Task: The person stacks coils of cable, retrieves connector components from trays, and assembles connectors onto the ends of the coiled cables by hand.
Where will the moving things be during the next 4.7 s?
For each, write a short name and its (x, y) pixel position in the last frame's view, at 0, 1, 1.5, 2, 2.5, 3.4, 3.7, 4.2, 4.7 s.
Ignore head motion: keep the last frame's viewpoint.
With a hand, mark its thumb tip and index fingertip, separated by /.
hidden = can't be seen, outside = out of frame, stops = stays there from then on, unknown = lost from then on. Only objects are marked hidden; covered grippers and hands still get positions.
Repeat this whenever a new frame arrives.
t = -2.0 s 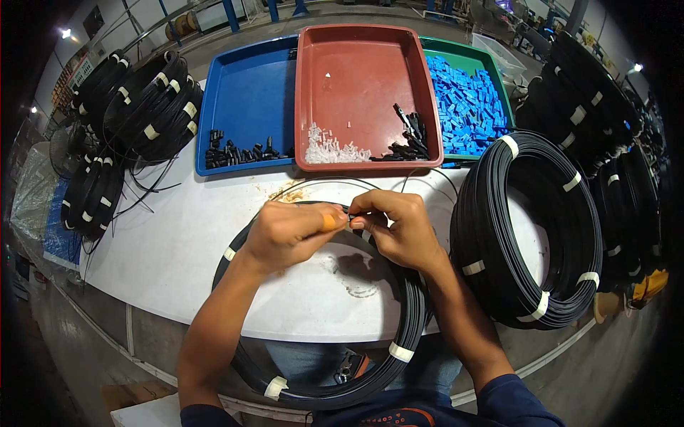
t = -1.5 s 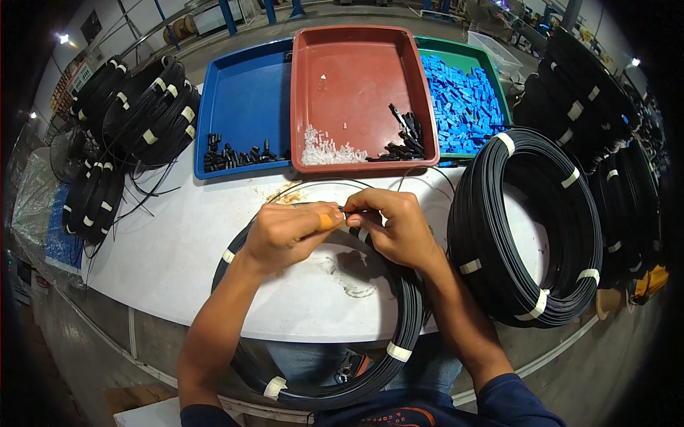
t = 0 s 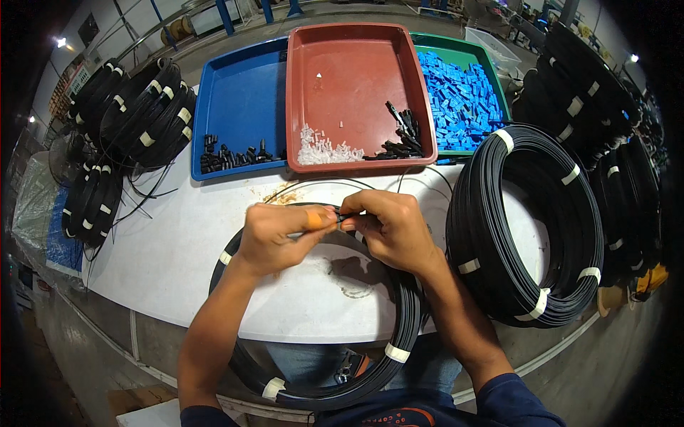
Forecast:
left hand: (328, 227)/(329, 218) (322, 230)/(327, 223) (322, 228)/(325, 224) (330, 229)/(335, 224) (333, 228)/(331, 215) (330, 227)/(330, 213) (332, 226)/(334, 218) (307, 198)/(308, 197) (197, 229)/(192, 223)
right hand: (349, 225)/(346, 211) (346, 226)/(342, 212) (348, 228)/(341, 210) (351, 219)/(347, 208) (351, 224)/(347, 210) (349, 221)/(345, 208) (351, 218)/(346, 207) (358, 197)/(363, 168) (404, 219)/(410, 193)

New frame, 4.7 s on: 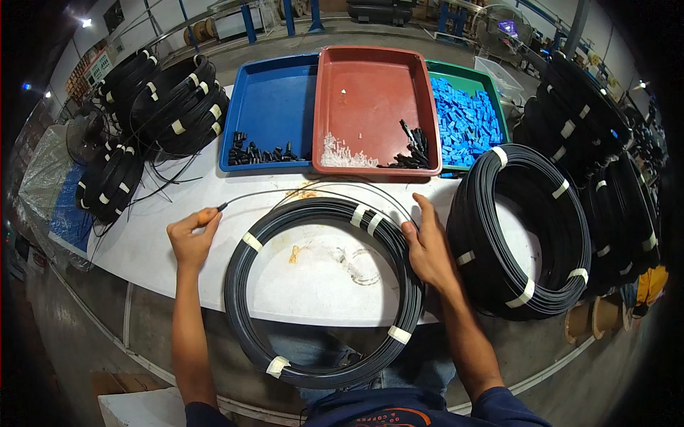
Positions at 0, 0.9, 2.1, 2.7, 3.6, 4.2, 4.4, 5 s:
taped black cable coil with connectors: (324, 291) (322, 294) (331, 291) (521, 204) (536, 224) (529, 232) (534, 237) (545, 209)
left hand: (217, 216)/(213, 210) (241, 282)/(226, 253) (247, 307)/(218, 273) (404, 169)/(397, 113) (476, 178)/(442, 136) (478, 190)/(466, 168) (483, 194)/(470, 173) (406, 185)/(392, 177)
right hand: (409, 222)/(415, 199) (421, 287)/(425, 258) (383, 331)/(419, 277) (562, 318)/(607, 272) (570, 278)/(591, 283) (565, 296)/(583, 286) (570, 296)/(585, 289) (553, 197)/(555, 185)

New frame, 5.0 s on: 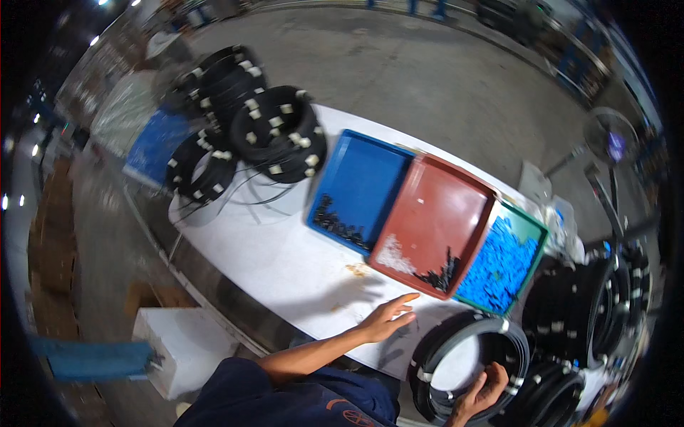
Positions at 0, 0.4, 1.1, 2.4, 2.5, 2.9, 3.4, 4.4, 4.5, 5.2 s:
taped black cable coil with bare ends: (221, 68) (221, 68) (221, 68) (289, 301) (308, 311) (328, 322) (337, 326) (336, 332) (336, 332) (331, 335)
left hand: (414, 318)/(418, 297) (262, 294)/(264, 289) (191, 109)/(183, 113) (267, 332)/(239, 307) (284, 329)/(256, 302) (296, 330)/(287, 304) (302, 311)/(291, 290) (298, 291)/(294, 280) (301, 291)/(297, 281) (305, 291)/(307, 292)
right hand: (482, 376)/(494, 369) (314, 259)/(315, 255) (255, 82)/(273, 77) (325, 295)/(332, 261) (352, 313)/(360, 284) (372, 321)/(383, 299) (382, 316)/(395, 299) (391, 264)/(393, 261) (395, 264)/(398, 260) (419, 273)/(426, 267)

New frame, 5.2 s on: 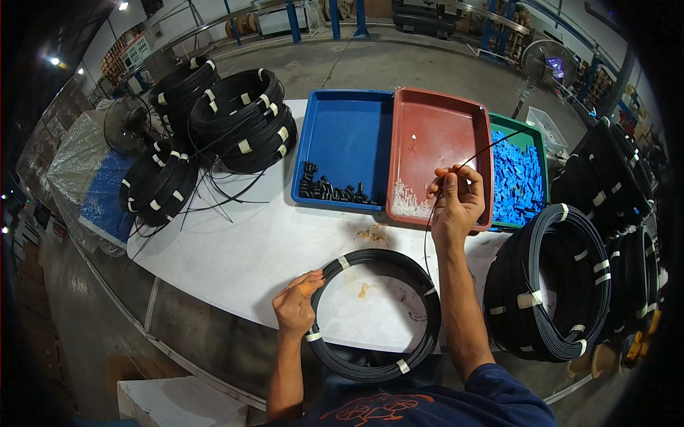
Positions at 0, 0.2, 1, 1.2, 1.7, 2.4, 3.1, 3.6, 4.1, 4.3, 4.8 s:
taped black cable coil with bare ends: (372, 314) (373, 313) (378, 317) (381, 318) (376, 313) (378, 307) (385, 315) (392, 315) (396, 311) stops
small black connector part: hidden hidden hidden hidden hidden hidden (346, 180) (399, 230) (397, 238) (400, 239) (403, 244)
left hand: (309, 281)/(312, 280) (311, 280)/(313, 274) (365, 266)/(393, 248) (390, 274)/(408, 255) (305, 202)/(307, 196) (325, 182)/(329, 178) (351, 183)/(352, 176) (394, 234)/(394, 226) (395, 242)/(398, 234) (397, 243)/(399, 236) (397, 249)/(397, 242)
right hand: (451, 175)/(455, 167) (455, 177)/(457, 170) (366, 194)/(367, 188) (389, 208)/(390, 204) (384, 226)/(384, 222) (385, 230)/(384, 227) (402, 235)/(399, 231) (427, 232)/(429, 231) (423, 242)/(427, 242) (425, 244)/(426, 244) (424, 248)/(426, 246)

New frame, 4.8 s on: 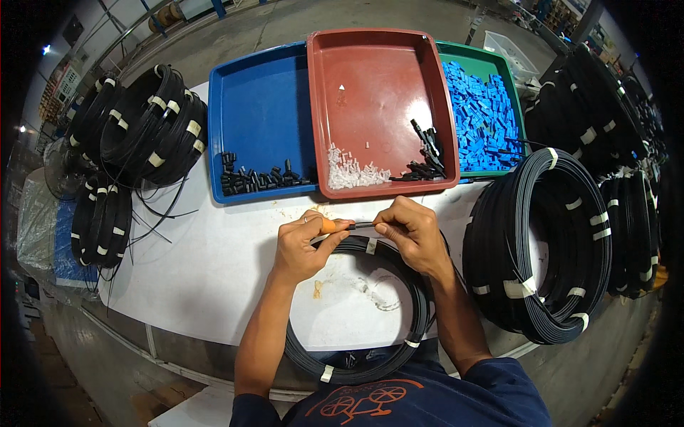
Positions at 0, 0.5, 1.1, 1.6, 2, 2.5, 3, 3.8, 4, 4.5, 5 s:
small black connector part: (349, 226) (348, 226) (350, 228) (349, 230) (350, 230) (350, 230) (345, 232) (232, 169) hidden hidden hidden
left hand: (344, 233)/(342, 225) (342, 232)/(339, 225) (346, 235)/(340, 231) (345, 237)/(339, 233) (345, 236)/(339, 231) (346, 236)/(341, 230) (344, 237)/(338, 234) (229, 174)/(229, 167) (237, 169)/(237, 159) (267, 178)/(265, 169) (273, 176)/(275, 170)
right hand: (376, 227)/(379, 224) (377, 227)/(378, 223) (376, 231)/(379, 230) (375, 233)/(375, 236) (374, 232)/(375, 234) (374, 231)/(376, 233) (376, 231)/(378, 229) (392, 215)/(393, 212) (384, 223)/(390, 218) (384, 221)/(387, 213) (380, 221)/(381, 213)

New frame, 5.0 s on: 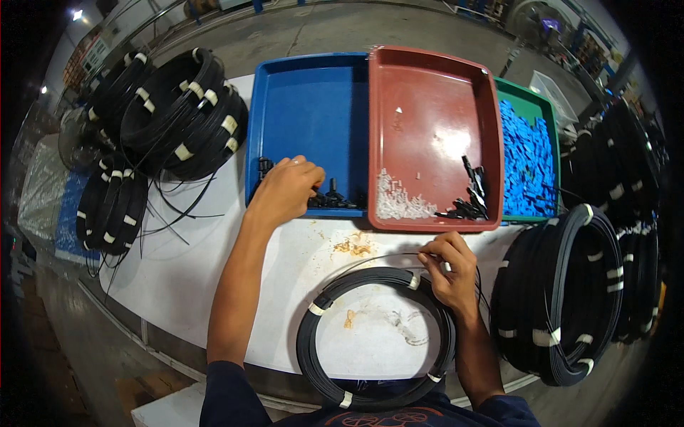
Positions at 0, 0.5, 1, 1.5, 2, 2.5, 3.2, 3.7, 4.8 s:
taped black cable coil with bare ends: (376, 339) (390, 344) (394, 344) (391, 343) (390, 343) (387, 343) (390, 343) (393, 342) (393, 338)
small black connector part: hidden (385, 227) (400, 248) (405, 254) (407, 254) (406, 260) (402, 265) (394, 274) (481, 144)
left hand: (313, 191)/(317, 186) (387, 231)/(382, 219) (398, 251)/(396, 240) (401, 258)/(400, 249) (401, 258)/(401, 248) (400, 265)/(399, 257) (395, 266)/(396, 258) (387, 273)/(391, 267) (478, 151)/(487, 135)
right hand: (422, 256)/(425, 249) (424, 256)/(425, 249) (422, 260)/(422, 251) (419, 261)/(419, 253) (420, 260)/(420, 253) (419, 267)/(419, 260) (409, 274)/(411, 263) (401, 281)/(400, 270) (400, 283)/(398, 273)

